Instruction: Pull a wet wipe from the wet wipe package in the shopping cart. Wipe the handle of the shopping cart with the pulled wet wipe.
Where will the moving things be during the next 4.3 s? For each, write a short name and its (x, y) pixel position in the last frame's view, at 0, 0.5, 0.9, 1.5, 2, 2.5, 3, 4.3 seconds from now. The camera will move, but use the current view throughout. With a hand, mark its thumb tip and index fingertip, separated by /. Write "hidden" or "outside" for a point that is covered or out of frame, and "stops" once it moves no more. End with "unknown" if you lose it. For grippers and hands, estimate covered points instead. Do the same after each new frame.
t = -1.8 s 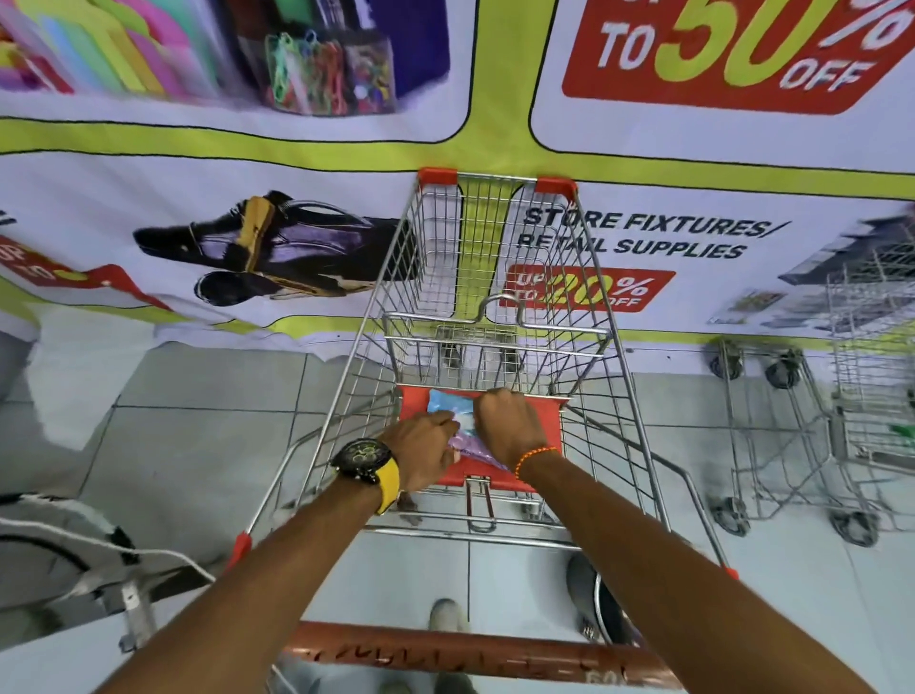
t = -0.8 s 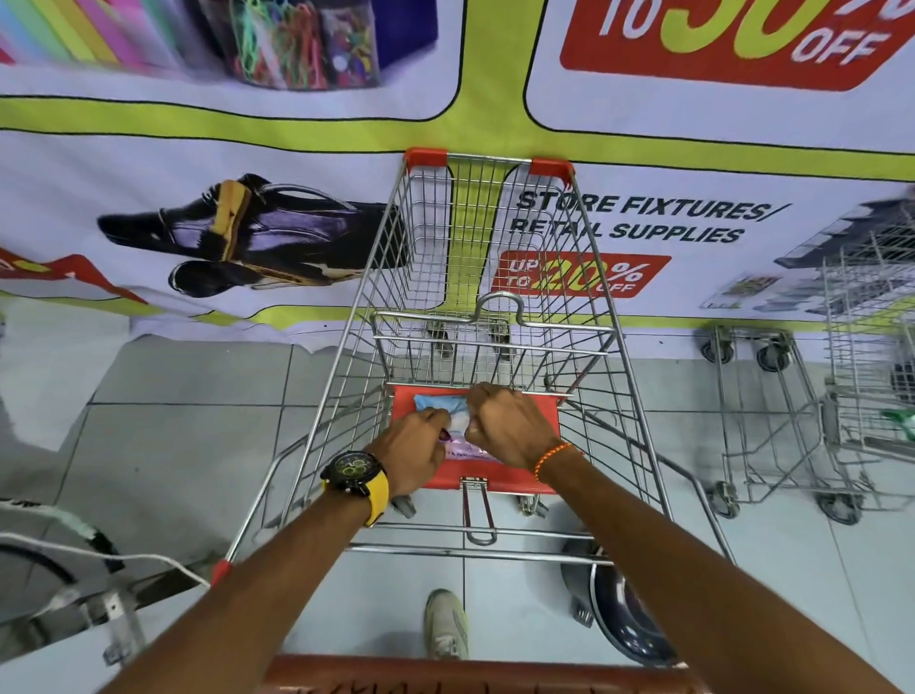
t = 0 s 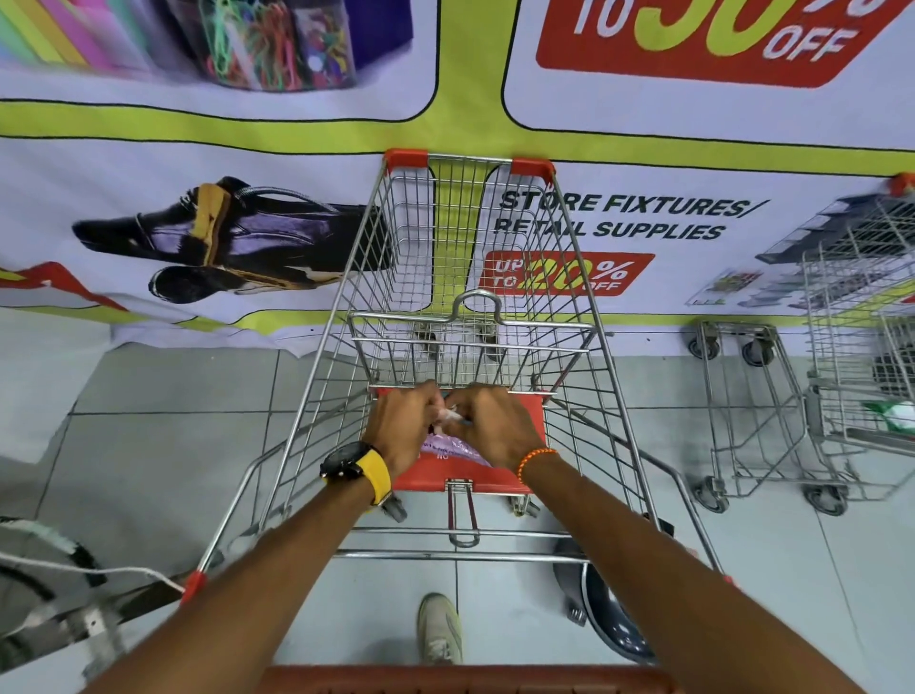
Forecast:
white wet wipe: (449, 415) (446, 418) (454, 412) (461, 415) (472, 432) (483, 420) (397, 516) outside
blue and pink wet wipe package: (449, 432) (447, 431) (453, 432) (454, 433) (454, 429) (438, 438) hidden (437, 496)
left hand: (444, 404)/(439, 414) (423, 422)/(436, 416) (434, 417)/(437, 424) (441, 420)/(437, 423) (444, 426)/(437, 422) (445, 385)/(461, 410) (336, 495)/(335, 457) (199, 660)/(234, 617)
right hand: (438, 425)/(444, 414) (464, 414)/(452, 408) (475, 397)/(464, 396) (487, 409)/(472, 399) (498, 401)/(482, 396) (519, 374)/(490, 363) (465, 470)/(457, 439) outside/(284, 679)

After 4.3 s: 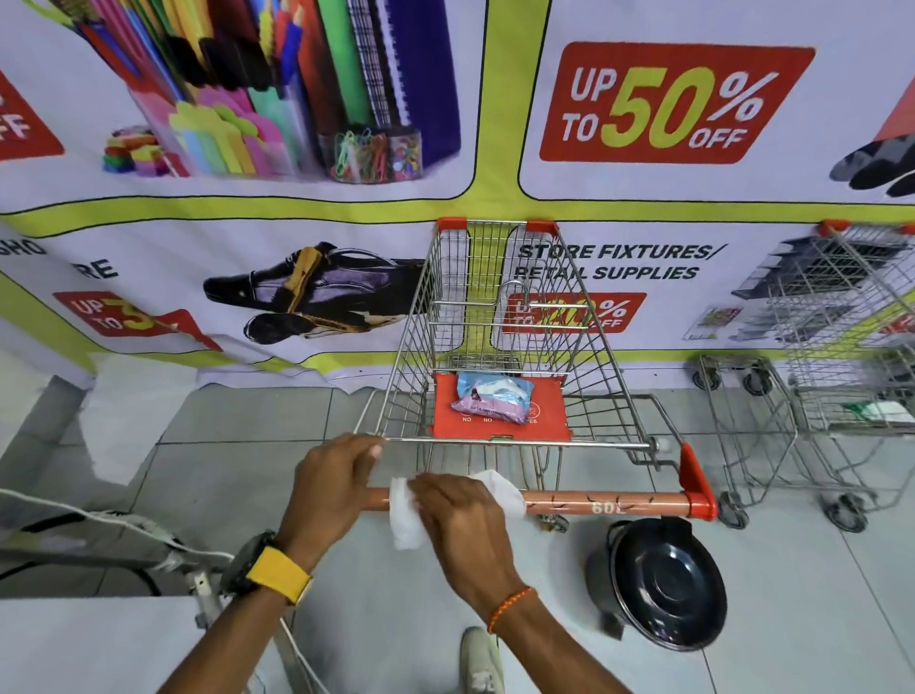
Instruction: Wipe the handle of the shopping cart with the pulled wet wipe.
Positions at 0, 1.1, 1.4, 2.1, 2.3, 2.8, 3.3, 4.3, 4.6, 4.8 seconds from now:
white wet wipe: (455, 504) (657, 520) (541, 515) (623, 517) (564, 515) (477, 511) (678, 507) (616, 512) (464, 513) (563, 521)
left hand: (376, 451)/(385, 445) (371, 464)/(391, 437) (365, 470)/(392, 435) (355, 476)/(388, 432) (356, 477)/(389, 431) (353, 480)/(389, 433) (361, 477)/(393, 433) (364, 483)/(393, 436) (360, 490)/(392, 443) (357, 493)/(389, 446)
right hand: (420, 506)/(411, 490) (618, 518)/(609, 495) (483, 520)/(481, 497) (584, 504)/(579, 491) (514, 504)/(512, 490) (423, 503)/(427, 493) (644, 488)/(627, 493) (574, 499)/(559, 494) (405, 518)/(403, 501) (515, 517)/(506, 506)

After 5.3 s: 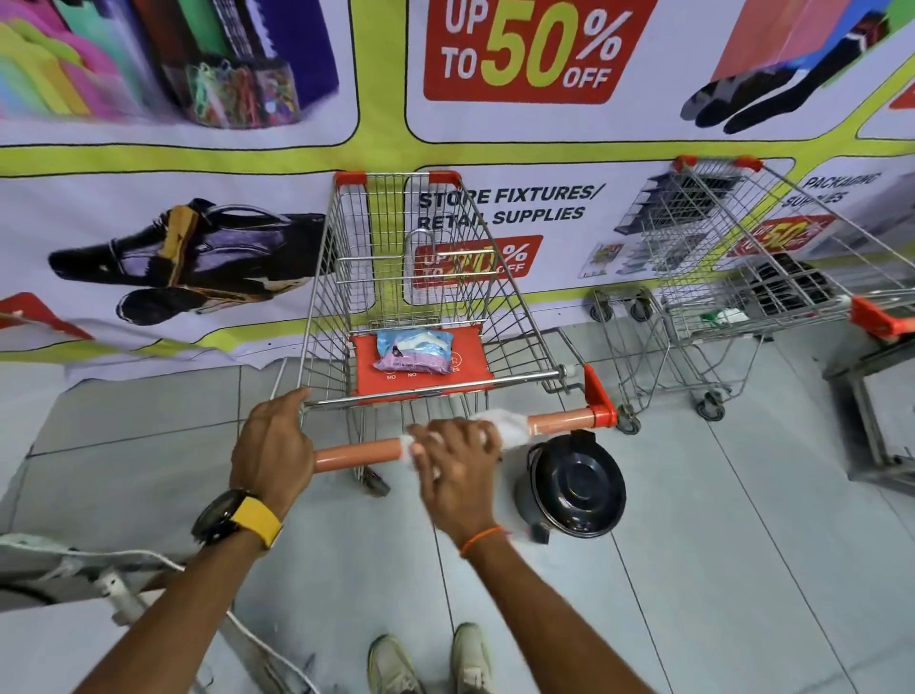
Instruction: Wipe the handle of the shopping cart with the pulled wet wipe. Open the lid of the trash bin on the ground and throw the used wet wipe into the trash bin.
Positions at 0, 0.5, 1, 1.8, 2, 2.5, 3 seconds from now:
white wet wipe: (472, 432) (538, 427) (478, 437) (717, 433) (722, 469) (751, 546) (775, 532)
left hand: (287, 432)/(302, 389) (316, 420)/(312, 410) (327, 425)/(322, 416) (572, 393)/(542, 376) (633, 390)/(607, 360) (643, 388)/(616, 376) (639, 386)/(614, 374)
right hand: (419, 441)/(411, 429) (497, 431)/(485, 420) (423, 456)/(413, 439) (737, 418)/(723, 412) (739, 474)/(728, 459) (762, 557)/(751, 541) (775, 549)/(789, 543)

